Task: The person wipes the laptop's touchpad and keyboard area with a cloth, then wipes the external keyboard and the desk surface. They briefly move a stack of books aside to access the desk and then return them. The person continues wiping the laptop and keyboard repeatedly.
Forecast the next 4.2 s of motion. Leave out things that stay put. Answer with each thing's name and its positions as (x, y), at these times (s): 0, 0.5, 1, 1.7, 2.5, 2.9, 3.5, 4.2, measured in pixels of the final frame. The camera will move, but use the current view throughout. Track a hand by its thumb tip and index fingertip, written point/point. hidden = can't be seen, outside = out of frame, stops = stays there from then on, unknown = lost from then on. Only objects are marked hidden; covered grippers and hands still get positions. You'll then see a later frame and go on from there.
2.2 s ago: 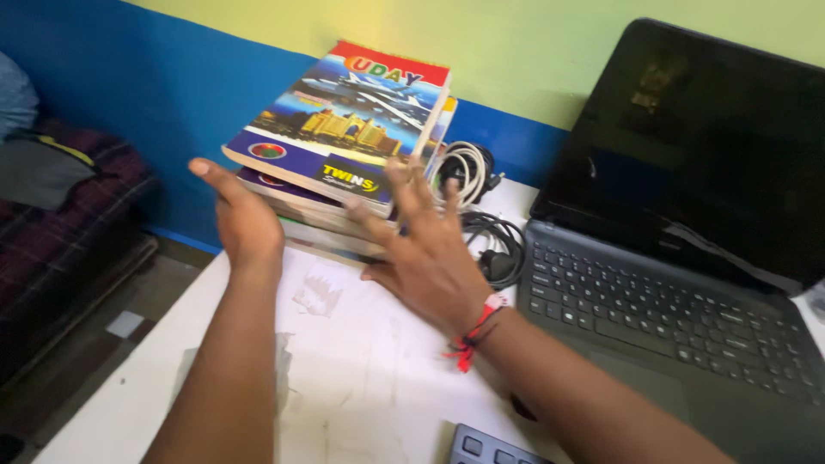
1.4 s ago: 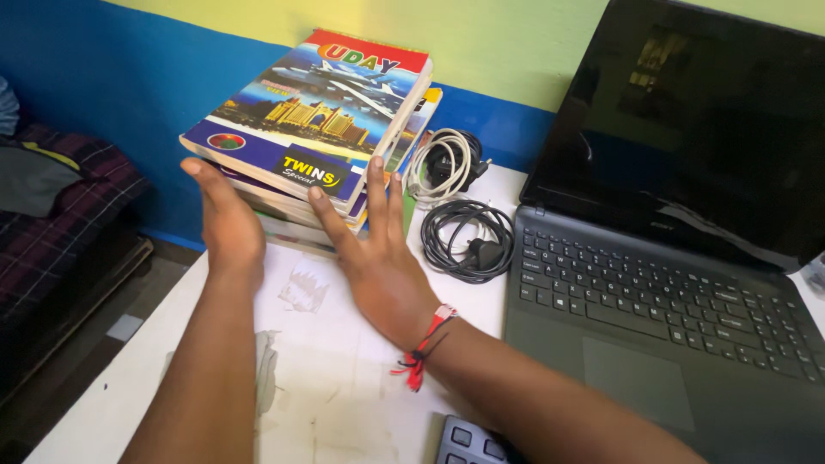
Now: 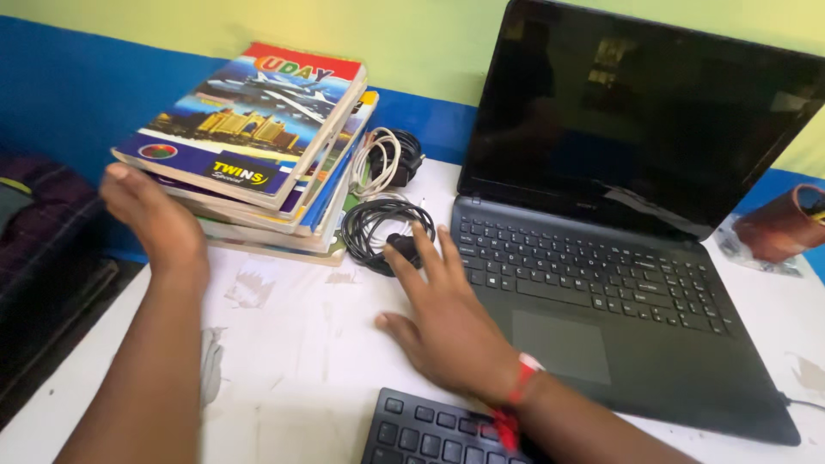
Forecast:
small grey-white cloth: (209, 367) (199, 363) (189, 359) (276, 357) hidden hidden (120, 429) outside
black external keyboard: (445, 436) outside outside (603, 451) (603, 451) (603, 451) (603, 451) outside
stack of books: (251, 142) (251, 158) stops
left hand: (108, 169)/(110, 164) (225, 303)/(186, 291) (210, 365)/(175, 320) (144, 397)/(77, 342) (38, 407)/(24, 423) (57, 400)/(38, 422) (153, 425)/(103, 391) outside/(592, 442)
right hand: (373, 319)/(387, 247) outside outside (277, 397)/(298, 375) (232, 352)/(226, 338) outside outside outside

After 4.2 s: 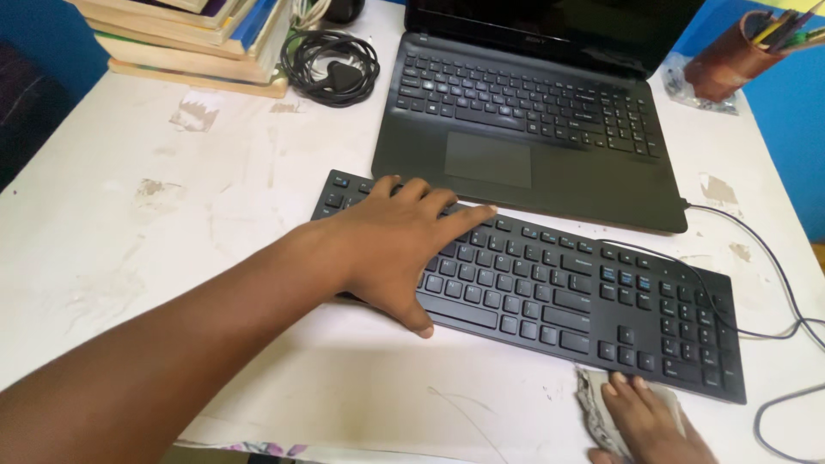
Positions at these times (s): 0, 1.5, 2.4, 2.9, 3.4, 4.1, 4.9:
small grey-white cloth: (608, 406) hidden (589, 234) (481, 159) (702, 121) (654, 81) (714, 159)
black external keyboard: (528, 284) (457, 291) (481, 295) stops
left hand: (416, 336)/(492, 208) (390, 355)/(442, 210) (411, 141)/(396, 102) (401, 126)/(382, 87) (394, 134)/(375, 92) (390, 140)/(374, 93) (388, 144)/(370, 93)
right hand: (585, 427)/(603, 363) (572, 453)/(558, 377) (615, 243)/(581, 225) (521, 185)/(499, 163) (709, 139)/(707, 131) (682, 95)/(668, 86) (737, 168)/(720, 142)

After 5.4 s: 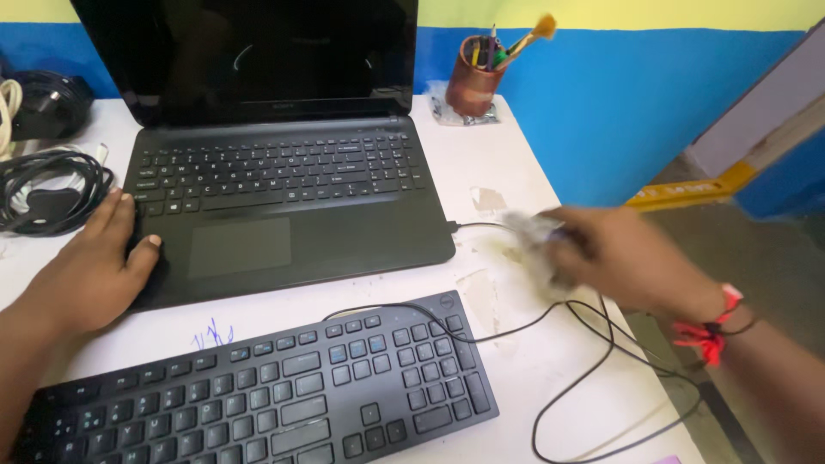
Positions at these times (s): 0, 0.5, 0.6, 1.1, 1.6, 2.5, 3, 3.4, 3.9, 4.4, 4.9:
small grey-white cloth: (539, 245) (641, 242) (667, 258) (702, 322) (637, 276) (708, 171) (476, 157) (446, 169) (405, 184) (436, 201) (441, 200)
thin black keyboard cable: (574, 305) (574, 305) (574, 305) (609, 306) (495, 157) (576, 224) (558, 315) stops
left hand: (149, 241)/(115, 197) (414, 275)/(433, 224) (549, 369)/(562, 296) (587, 319)/(584, 297) (517, 131)/(503, 142) (600, 286)/(585, 278) (522, 379)/(516, 282) (255, 229)/(213, 171) outside (31, 288)/(59, 312) (82, 235)/(117, 209)
right hand: (558, 251)/(542, 229) (664, 246)/(662, 207) (699, 267)/(693, 230) (725, 369)/(721, 322) (666, 296)/(651, 279) (713, 180)/(731, 177) (496, 171)/(482, 148) (570, 187)/(569, 191) (428, 198)/(416, 177) (451, 214)/(434, 190) (463, 220)/(448, 198)

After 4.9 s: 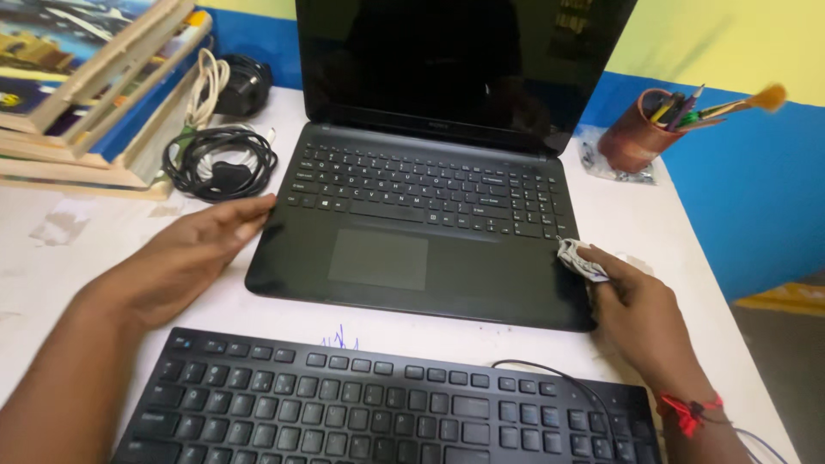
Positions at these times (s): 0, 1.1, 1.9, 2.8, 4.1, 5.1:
small grey-white cloth: (580, 262) (288, 248) (321, 228) (348, 141) (533, 244) (544, 269)
left hand: (254, 232)/(276, 208) (234, 217)/(265, 199) (200, 193)/(268, 202) (232, 207)/(275, 205) (243, 224)/(276, 212) (271, 258)/(278, 217)
right hand: (605, 291)/(587, 260) (281, 282)/(251, 262) (294, 258)/(280, 220) (334, 158)/(326, 137) (506, 261)/(505, 227) (550, 296)/(538, 251)

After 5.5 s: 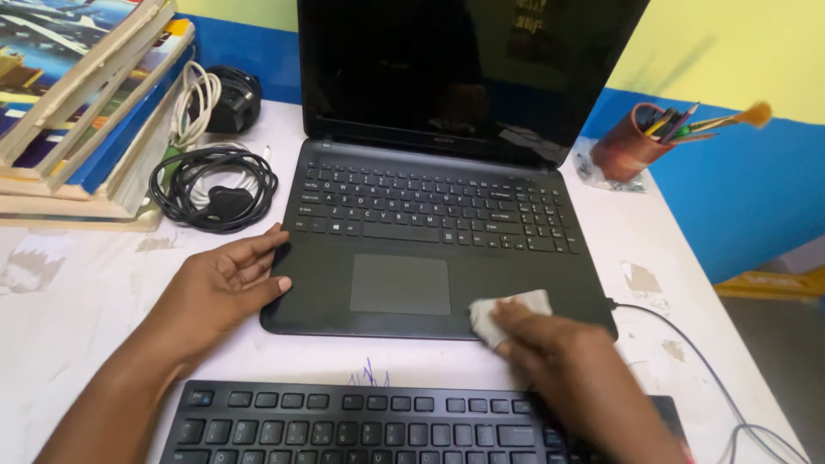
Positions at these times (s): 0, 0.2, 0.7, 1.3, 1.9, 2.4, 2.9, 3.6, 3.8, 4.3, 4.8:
small grey-white cloth: (505, 316) (570, 286) (518, 303) (470, 325) (601, 316) (597, 311) (542, 311) (522, 319) stops
left hand: (283, 286)/(282, 236) (286, 287)/(285, 239) (292, 298)/(291, 241) (305, 331)/(301, 243) (302, 326)/(301, 248) (303, 315)/(301, 246) (301, 298)/(302, 247) (283, 291)/(299, 248) stops
right hand: (513, 349)/(503, 309) (564, 305)/(578, 293) (530, 327)/(530, 304) (482, 359)/(478, 328) (607, 328)/(607, 334) (598, 329)/(599, 337) (539, 341)/(539, 326) (521, 346)/(523, 328) stops

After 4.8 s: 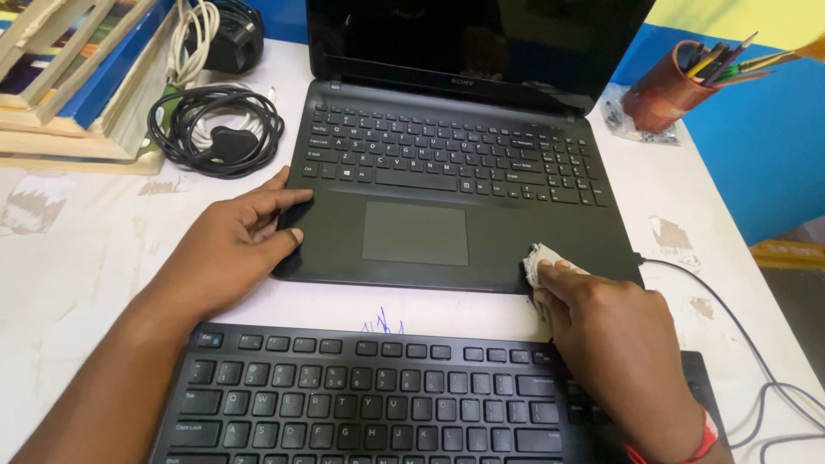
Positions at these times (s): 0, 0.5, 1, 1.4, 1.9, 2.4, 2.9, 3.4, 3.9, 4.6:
small grey-white cloth: (543, 267) (522, 263) (365, 216) (337, 205) (319, 201) (308, 192) (288, 183) (392, 250) (394, 251) (330, 199)
left hand: (296, 236)/(310, 194) (288, 216)/(290, 166) stops
right hand: (542, 296)/(544, 279) (518, 297)/(514, 281) (385, 238)/(378, 241) (353, 225)/(336, 209) (345, 204)/(313, 194) (325, 201)/(303, 197) (299, 204)/(274, 199) (372, 225)/(360, 212) (348, 209)/(355, 209) (324, 187)/(322, 186)

